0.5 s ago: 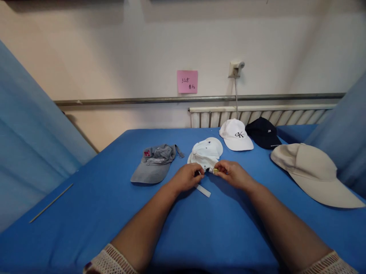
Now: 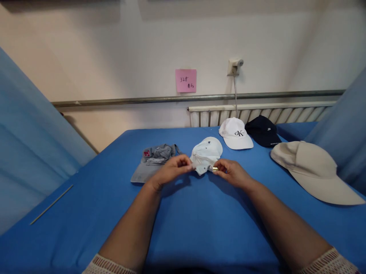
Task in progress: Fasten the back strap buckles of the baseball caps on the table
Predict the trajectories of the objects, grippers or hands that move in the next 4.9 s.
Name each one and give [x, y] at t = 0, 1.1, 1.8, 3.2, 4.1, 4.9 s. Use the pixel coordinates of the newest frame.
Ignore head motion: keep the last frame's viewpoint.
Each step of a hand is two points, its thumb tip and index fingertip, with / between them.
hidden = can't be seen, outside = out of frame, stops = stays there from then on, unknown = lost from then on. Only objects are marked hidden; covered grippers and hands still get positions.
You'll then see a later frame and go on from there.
left hand: [194, 168]/[192, 169] [205, 172]/[204, 174] [205, 172]/[203, 174] [206, 172]/[205, 175] [208, 173]/[207, 177] [209, 174]/[208, 177]

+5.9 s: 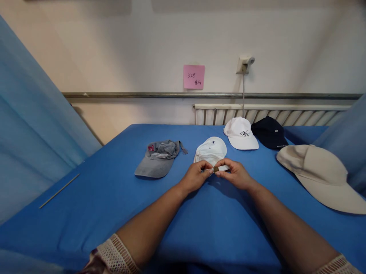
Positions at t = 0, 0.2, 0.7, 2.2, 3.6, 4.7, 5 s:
left hand: [214, 171]/[213, 172] [212, 171]/[212, 168] [213, 172]/[216, 169] [212, 168]/[211, 165] [215, 167]/[212, 167] [217, 174]/[216, 170] [216, 174]/[216, 171]
right hand: [216, 173]/[215, 169] [217, 172]/[216, 168] [216, 174]/[215, 168] [222, 164]/[222, 164] [224, 164]/[225, 160] [223, 164]/[221, 163] [223, 164]/[222, 164]

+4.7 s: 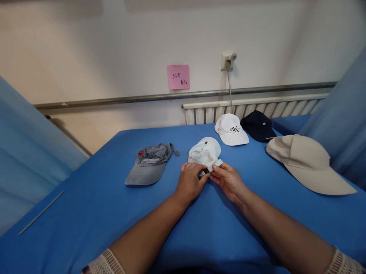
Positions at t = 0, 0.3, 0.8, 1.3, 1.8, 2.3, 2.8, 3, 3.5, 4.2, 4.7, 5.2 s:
left hand: [209, 175]/[208, 171] [208, 175]/[207, 172] [206, 171]/[205, 163] [208, 171]/[208, 162] [207, 171]/[207, 164] [207, 172]/[206, 163] [209, 172]/[209, 168] [210, 172]/[209, 169] [210, 172]/[208, 171] [207, 165]/[209, 168] [214, 169]/[207, 170] [213, 171]/[206, 172]
right hand: [213, 165]/[212, 164] [213, 165]/[213, 164] [214, 165]/[218, 161] [212, 166]/[212, 165] [207, 170]/[209, 164] [208, 168]/[210, 164] [211, 163]/[215, 168] [211, 163]/[215, 168] [210, 165]/[213, 170] [212, 162]/[215, 167] [211, 163]/[214, 168] [210, 164]/[213, 171]

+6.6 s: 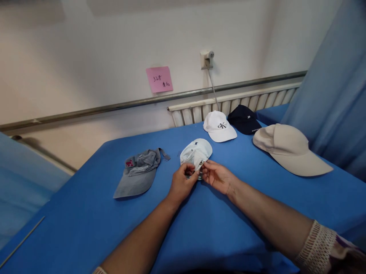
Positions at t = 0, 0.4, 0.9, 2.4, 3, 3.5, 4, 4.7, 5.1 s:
left hand: [199, 172]/[196, 169] [199, 172]/[195, 169] [203, 174]/[198, 167] [199, 168]/[196, 163] [197, 169]/[197, 174] [195, 172]/[192, 178] [195, 172]/[195, 177] [198, 170]/[195, 175] [204, 178]/[198, 176]
right hand: [203, 163]/[203, 162] [202, 164]/[203, 161] [203, 163]/[207, 164] [204, 165]/[205, 164] [204, 165]/[204, 164] [201, 169]/[200, 169] [199, 171]/[199, 172] [202, 167]/[203, 166] [203, 166]/[205, 164]

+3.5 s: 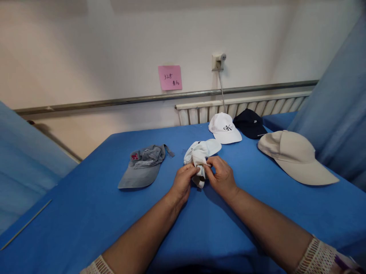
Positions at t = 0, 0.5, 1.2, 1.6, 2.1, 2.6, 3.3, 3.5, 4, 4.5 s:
pale blue baseball cap: [200, 155] [200, 157] [203, 157] [203, 157] [199, 156] [203, 155] [208, 159] [207, 159] [201, 163] [204, 161]
left hand: [200, 169]/[197, 175] [200, 169]/[199, 174] [203, 167]/[199, 172] [209, 175]/[202, 173] [193, 166]/[193, 163] [190, 165]/[192, 161] [205, 180]/[203, 163] [199, 173]/[198, 170] [180, 163]/[179, 166] [196, 168]/[196, 167]
right hand: [206, 166]/[205, 166] [204, 169]/[204, 169] [207, 165]/[208, 164] [208, 163]/[210, 163] [210, 162]/[211, 158] [217, 160]/[214, 158] [220, 157]/[218, 149] [220, 158]/[215, 148] [207, 188]/[210, 176] [204, 173]/[208, 168]

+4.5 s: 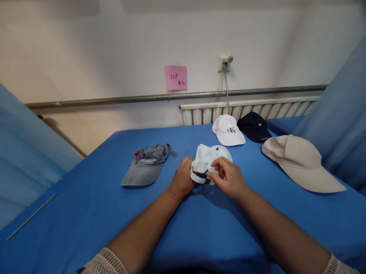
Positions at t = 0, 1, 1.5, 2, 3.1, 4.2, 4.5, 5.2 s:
pale blue baseball cap: [208, 162] [211, 167] [210, 170] [209, 174] [203, 173] [210, 169] stops
left hand: [200, 169]/[199, 168] [195, 169]/[198, 168] [195, 165]/[197, 164] [206, 175]/[206, 170] [185, 158]/[185, 160] stops
right hand: [208, 174]/[212, 169] [223, 157]/[223, 158] [220, 162]/[221, 163] [209, 169]/[213, 171] [219, 160]/[219, 162] [223, 161]/[224, 164] [220, 161]/[222, 164] [219, 158]/[225, 162]

